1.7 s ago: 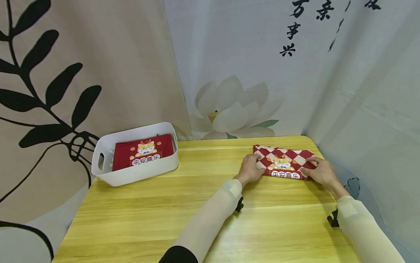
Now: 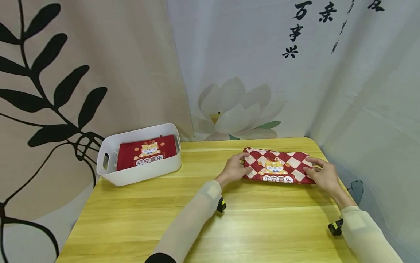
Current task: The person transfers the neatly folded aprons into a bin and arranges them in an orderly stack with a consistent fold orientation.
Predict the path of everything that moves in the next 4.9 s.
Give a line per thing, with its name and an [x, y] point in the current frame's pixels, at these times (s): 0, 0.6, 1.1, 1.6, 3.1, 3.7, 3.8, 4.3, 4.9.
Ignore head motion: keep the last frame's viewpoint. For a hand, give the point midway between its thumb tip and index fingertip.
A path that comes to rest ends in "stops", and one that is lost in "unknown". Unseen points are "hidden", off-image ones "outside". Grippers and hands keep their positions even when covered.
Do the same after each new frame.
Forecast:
red and cream checkered folded apron: [278, 167] [266, 162] [260, 159] [252, 155] [223, 146] [209, 145] [206, 144] [192, 143] [178, 143]
left hand: [247, 161] [236, 157] [229, 154] [221, 150] [190, 144] [176, 143] [174, 143] [158, 143] [143, 143]
right hand: [300, 164] [289, 159] [284, 156] [277, 150] [249, 140] [235, 137] [233, 136] [218, 135] [206, 135]

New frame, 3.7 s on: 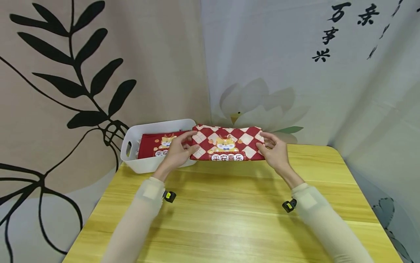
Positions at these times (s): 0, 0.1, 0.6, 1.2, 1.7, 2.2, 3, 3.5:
red and cream checkered folded apron: [226, 144] [224, 143] [210, 141] [197, 139] [186, 138] [177, 138] [166, 138] [162, 137]
left hand: [195, 139] [193, 139] [178, 138] [164, 136] [153, 136] [144, 136] [133, 135] [129, 136]
right hand: [254, 139] [251, 138] [237, 136] [224, 133] [214, 132] [205, 132] [193, 130] [188, 130]

